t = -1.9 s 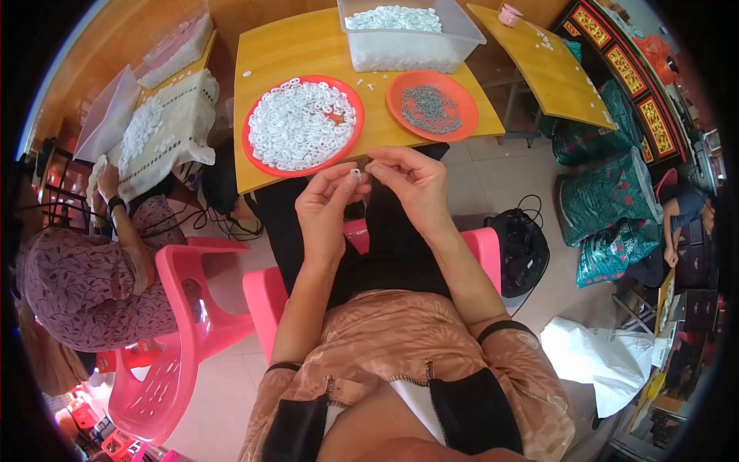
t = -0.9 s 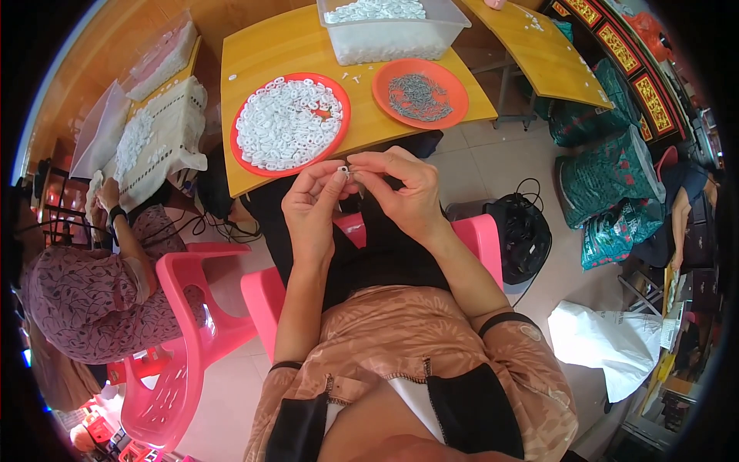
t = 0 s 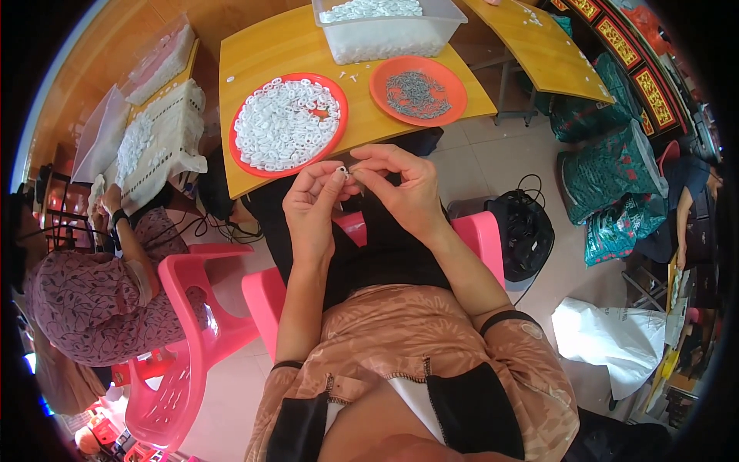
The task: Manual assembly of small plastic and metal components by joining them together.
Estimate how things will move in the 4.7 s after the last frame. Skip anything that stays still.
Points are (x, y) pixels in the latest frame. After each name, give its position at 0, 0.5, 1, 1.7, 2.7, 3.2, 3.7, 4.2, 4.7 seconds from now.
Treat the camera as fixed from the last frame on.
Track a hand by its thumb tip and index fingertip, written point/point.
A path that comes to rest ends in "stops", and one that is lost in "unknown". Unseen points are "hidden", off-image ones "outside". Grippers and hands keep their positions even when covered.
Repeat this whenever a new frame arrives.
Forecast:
small white plastic piece: (342, 171) (342, 171) (347, 172) (346, 169) (326, 163) (329, 151) (324, 153) (318, 160) (313, 166)
small metal spring: (350, 172) (349, 171) (351, 172) (349, 169) hidden hidden hidden hidden (316, 168)
left hand: (342, 173)/(340, 164) (343, 173)/(341, 165) (347, 174)/(345, 167) (348, 173)/(345, 165) (323, 165)/(323, 159) (328, 155)/(329, 151) (321, 153)/(325, 148) (303, 166)/(308, 158) (309, 171)/(309, 163)
right hand: (365, 173)/(363, 152) (363, 173)/(359, 153) (365, 170)/(372, 147) (362, 171)/(361, 171) (311, 103)/(311, 101) (312, 97)/(310, 95) (352, 136)/(343, 135) (341, 164)/(332, 154) (342, 152)/(330, 139)

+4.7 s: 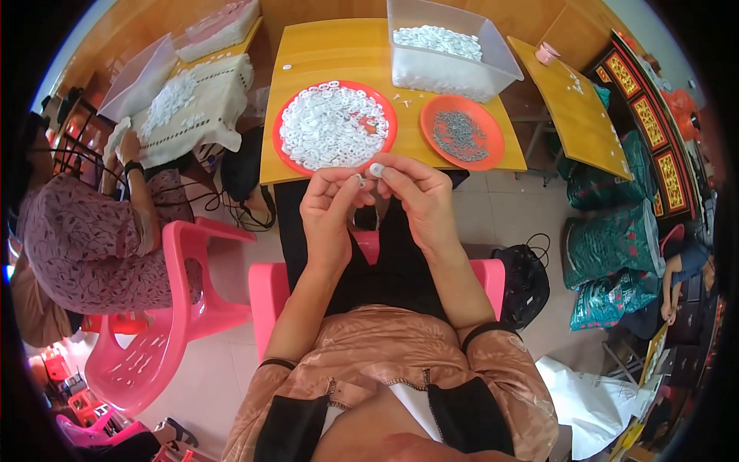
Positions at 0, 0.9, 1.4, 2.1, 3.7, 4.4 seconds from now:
small white plastic piece: (360, 178) (323, 164) (328, 169) (330, 170) hidden (364, 183)
white oval plastic piece: (376, 170) (331, 200) (333, 210) (326, 230) (372, 174) (369, 179)
left hand: (355, 181)/(356, 174) (314, 166)/(321, 161) (320, 170)/(328, 167) (324, 172)/(329, 167) unknown
right hand: (391, 173)/(382, 157) (360, 194)/(357, 181) (348, 214)/(341, 198) (338, 234)/(333, 221) (384, 177)/(379, 164) (382, 181)/(378, 170)

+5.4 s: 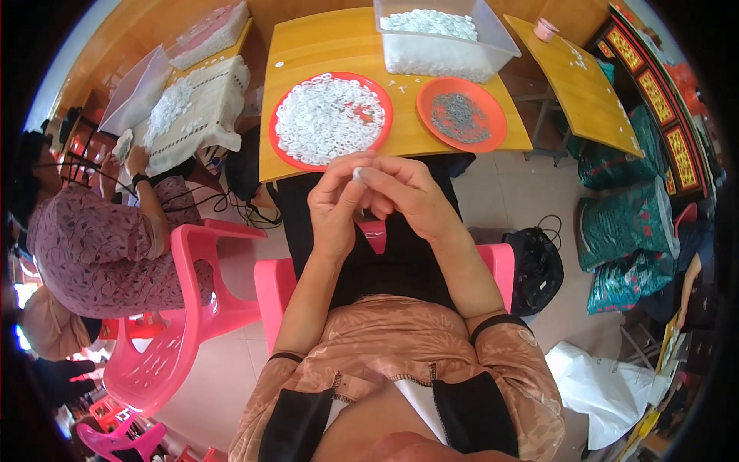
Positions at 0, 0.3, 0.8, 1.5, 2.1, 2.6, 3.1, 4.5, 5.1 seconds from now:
small white plastic piece: (358, 174) (367, 170) (383, 174) (386, 175) hidden hidden hidden hidden hidden
white oval plastic piece: (358, 173) (366, 169) (383, 174) (386, 175) hidden hidden hidden hidden hidden
left hand: (356, 178)/(364, 163) (364, 171)/(376, 159) (375, 175)/(389, 160) (369, 174)/(391, 161) (315, 174)/(324, 161) (210, 380)/(253, 335) unknown
right hand: (368, 174)/(359, 189) (373, 174)/(360, 177) (378, 182)/(376, 165) (381, 180)/(374, 169) (417, 79)/(421, 106) (352, 223)/(372, 222) (360, 226)/(374, 220) (441, 140)/(446, 135) (457, 121)/(455, 110)

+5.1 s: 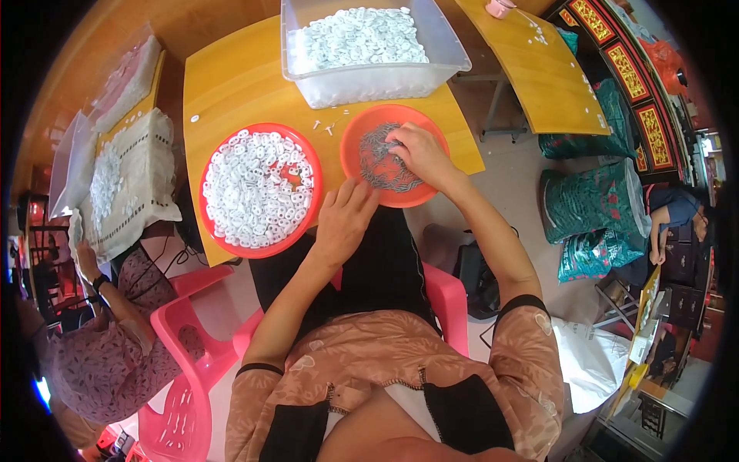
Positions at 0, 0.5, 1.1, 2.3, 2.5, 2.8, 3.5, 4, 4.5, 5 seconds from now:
left hand: (368, 209)/(378, 190) (366, 180)/(363, 164) (377, 154)/(378, 148) (381, 156)/(387, 147) (385, 149)/(386, 143) (382, 165)/(376, 152) (373, 178)/(378, 160) (368, 166)/(372, 151) (370, 167)/(373, 160) (379, 160)/(387, 146)
right hand: (395, 149)/(392, 135) (398, 155)/(393, 141) (406, 156)/(402, 148) (396, 157)/(392, 147) (404, 150)/(398, 144) (409, 161)/(405, 153) (395, 182)/(392, 160) (403, 165)/(399, 148) (392, 160)/(387, 150) (387, 164)/(385, 148)

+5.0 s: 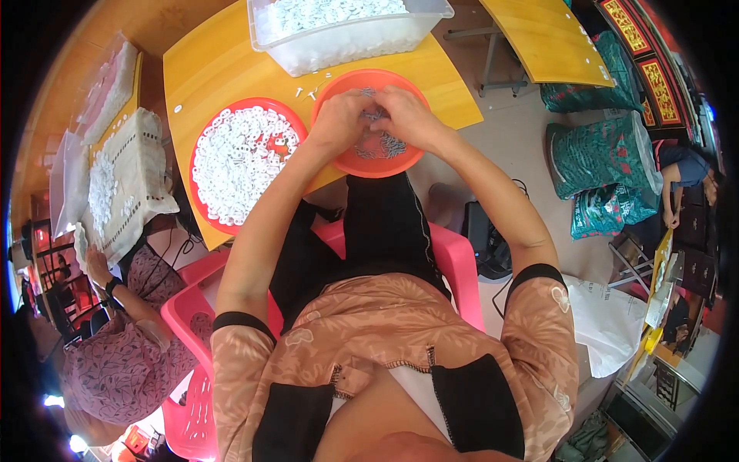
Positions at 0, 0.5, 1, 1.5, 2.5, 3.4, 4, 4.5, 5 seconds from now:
small metal spring: hidden hidden hidden (386, 107) (364, 124) (369, 126) (368, 129) (359, 140) (350, 151)
left hand: (369, 120)/(376, 105) (368, 129)/(373, 114) (355, 116)/(358, 104) (353, 140)/(353, 127) (362, 133)/(359, 127) (367, 136)/(365, 129) (366, 137)/(366, 130) (358, 124)/(358, 131) (341, 145)/(350, 155)
right hand: (379, 123)/(375, 107) (387, 129)/(380, 109) (397, 106)/(390, 99) (396, 109)/(392, 98) (375, 128)/(371, 124) (378, 124)/(375, 130) (378, 131)/(376, 134) (374, 133)/(382, 131) (357, 148)/(361, 141)

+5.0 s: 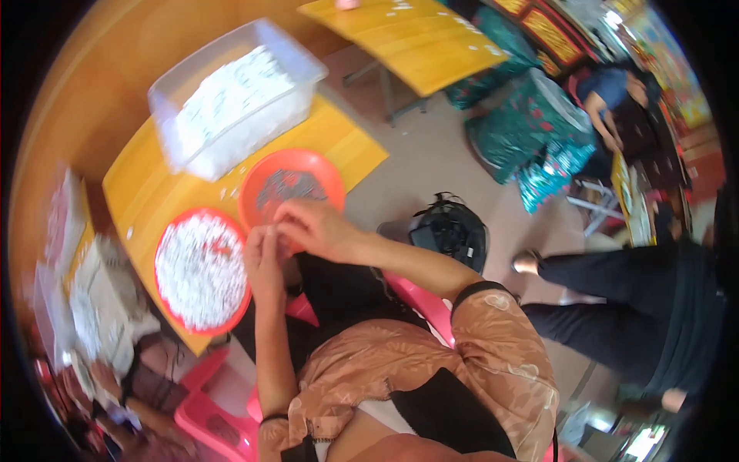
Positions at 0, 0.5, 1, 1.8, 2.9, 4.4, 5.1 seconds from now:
small metal spring: (285, 229) (280, 242) (279, 256) (284, 264) (258, 259) (240, 267) (243, 267)
left hand: (275, 226)/(286, 232) (264, 256)/(266, 258) (217, 245)/(215, 244) (213, 239)/(215, 235) (234, 256)/(239, 253) (236, 274)/(231, 264) (243, 275)/(238, 264)
right hand: (288, 225)/(289, 217) (291, 241)/(289, 235) (288, 253)/(288, 250) (293, 261)/(292, 256) (270, 255)/(265, 249) (248, 263)/(244, 261) (253, 262)/(252, 262)

